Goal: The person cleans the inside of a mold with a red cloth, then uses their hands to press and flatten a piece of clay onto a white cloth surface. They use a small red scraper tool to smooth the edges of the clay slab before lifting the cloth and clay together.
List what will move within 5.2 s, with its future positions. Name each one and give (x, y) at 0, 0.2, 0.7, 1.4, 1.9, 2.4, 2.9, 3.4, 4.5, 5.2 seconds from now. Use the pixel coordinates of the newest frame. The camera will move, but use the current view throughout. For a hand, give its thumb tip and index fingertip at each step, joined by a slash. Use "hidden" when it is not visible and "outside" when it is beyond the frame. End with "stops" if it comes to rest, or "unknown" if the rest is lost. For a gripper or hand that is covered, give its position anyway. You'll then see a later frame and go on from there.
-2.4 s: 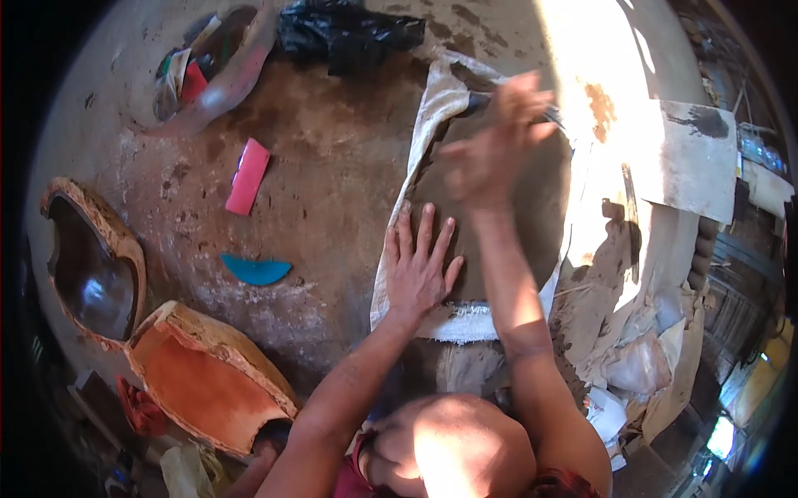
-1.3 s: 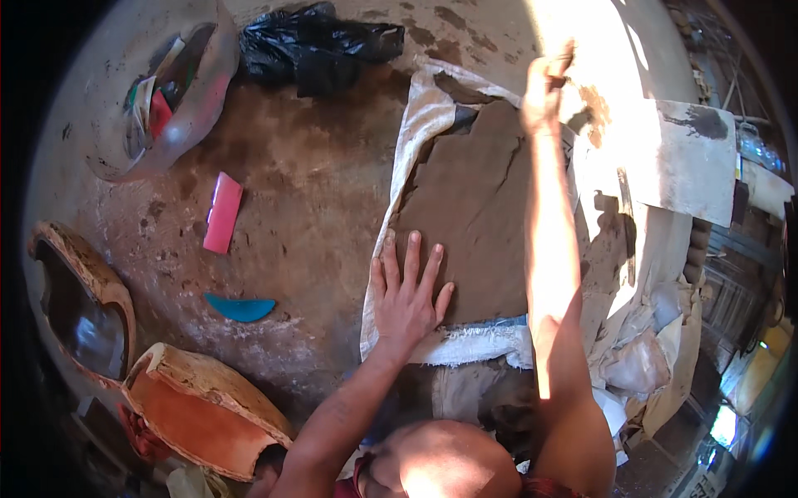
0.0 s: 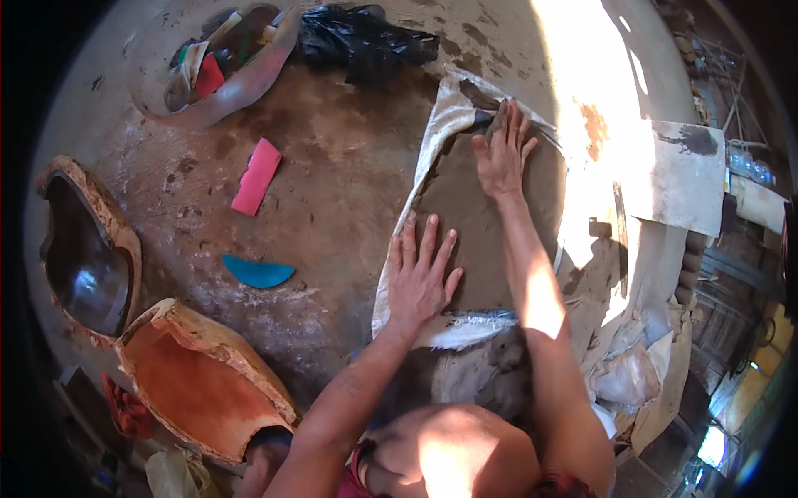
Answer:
small lump of clay: hidden hidden hidden hidden (587, 383) (569, 422) (620, 393) hidden hidden hidden
left hand: (459, 266)/(452, 225) (451, 272)/(444, 230) (458, 281)/(452, 224) (427, 279)/(430, 223) (429, 283)/(438, 231) (424, 280)/(435, 230) (429, 275)/(428, 229) (421, 278)/(415, 235) (436, 291)/(430, 247) unknown
right hand: (474, 130)/(513, 102) (491, 133)/(537, 101) (574, 249)/(593, 228) (506, 338)/(524, 313) (585, 393)/(587, 372) (556, 427)/(575, 415) (611, 389)/(630, 381) (585, 184)/(591, 181) (522, 86)/(551, 71) (530, 85)/(561, 76)

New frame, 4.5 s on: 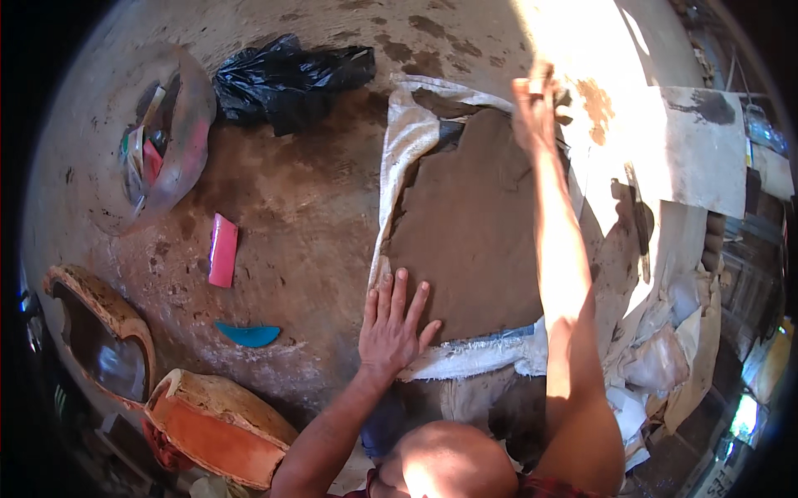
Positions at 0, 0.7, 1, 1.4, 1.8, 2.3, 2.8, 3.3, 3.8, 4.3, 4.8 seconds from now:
pink-red plastic scraper: (222, 250) (222, 250) (222, 250) (222, 250) (222, 250) (222, 250) (222, 250) (218, 243) (145, 101) (402, 83) (552, 133)
right hand: (508, 80)/(544, 53) (519, 75)/(557, 56) (533, 99)/(561, 76) (513, 121)/(545, 94) (488, 128)/(535, 91) (395, 169)/(442, 108) (401, 204)/(428, 174) (224, 247)/(235, 198) (157, 90)/(169, 68) (166, 111)/(172, 98) (543, 142)/(540, 139)

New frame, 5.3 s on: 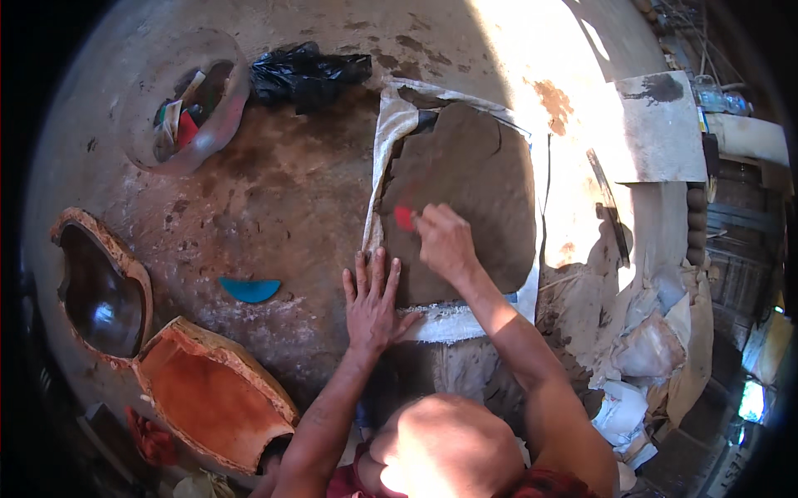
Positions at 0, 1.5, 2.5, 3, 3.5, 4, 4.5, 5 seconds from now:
pink-red plastic scraper: (407, 218) (394, 184) (445, 138) (422, 298) (479, 151) (477, 148) (498, 202) (524, 167)
right hand: (427, 227)/(424, 227) (409, 186)/(408, 187) (457, 156)/(456, 155) (440, 292)/(442, 293) (494, 156)/(491, 154) (515, 158)/(512, 158) (514, 206)/(504, 197) (533, 184)/(526, 177)

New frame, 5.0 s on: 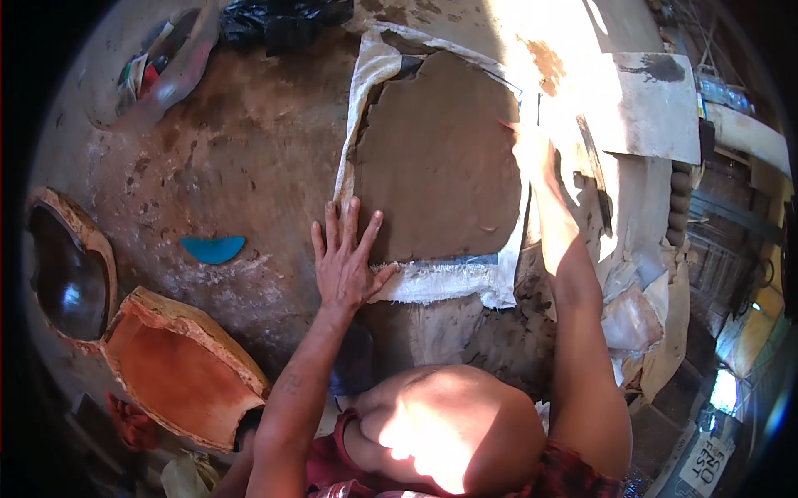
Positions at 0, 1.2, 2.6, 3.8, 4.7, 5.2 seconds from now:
pink-red plastic scraper: (509, 126) (433, 235) (482, 182) (366, 186) (383, 178) (359, 216)
right hand: (517, 143)/(509, 136) (435, 258)/(435, 250) (485, 199)/(486, 192) (388, 201)/(390, 195) (395, 194)/(394, 195) (386, 227)/(385, 226)

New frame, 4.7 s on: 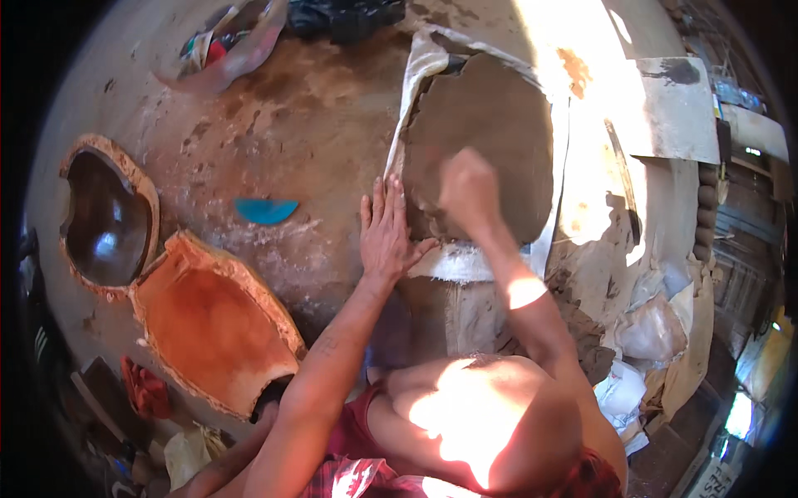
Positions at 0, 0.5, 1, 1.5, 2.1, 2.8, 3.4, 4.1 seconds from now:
pink-red plastic scraper: (436, 158) (413, 192) (432, 194) (448, 217) (452, 106) (424, 207) (541, 167) (506, 215)
left hand: (434, 243)/(390, 181) (427, 241)/(389, 181) (421, 242)/(401, 181) (427, 237)/(404, 181) (433, 241)/(398, 181) (423, 239)/(400, 184) (424, 248)/(404, 193) (426, 241)/(402, 184)
right hand: (447, 173)/(447, 175) (437, 203)/(437, 203) (439, 213)/(438, 212) (447, 224)/(452, 225) (463, 123)/(461, 121) (453, 210)/(448, 207) (548, 174)/(544, 174) (500, 231)/(504, 220)

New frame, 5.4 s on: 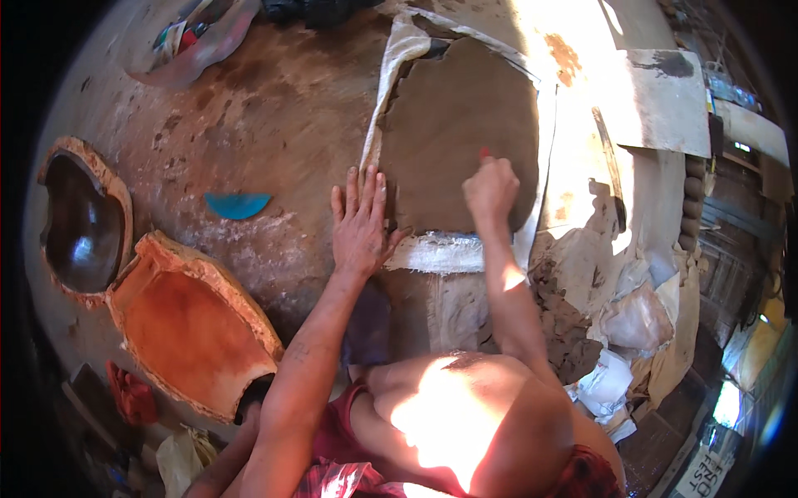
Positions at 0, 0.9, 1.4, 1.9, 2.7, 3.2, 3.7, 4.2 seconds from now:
pink-red plastic scraper: (484, 156) (488, 149) (407, 185) (402, 199) (482, 190) (384, 170) (229, 196) (229, 196)
right hand: (484, 171)/(485, 167) (487, 162)/(492, 155) (418, 203)/(419, 200) (423, 201)/(417, 196) (476, 204)/(477, 202) (372, 182)/(379, 180) (448, 195)/(457, 181) (445, 228)/(482, 183)

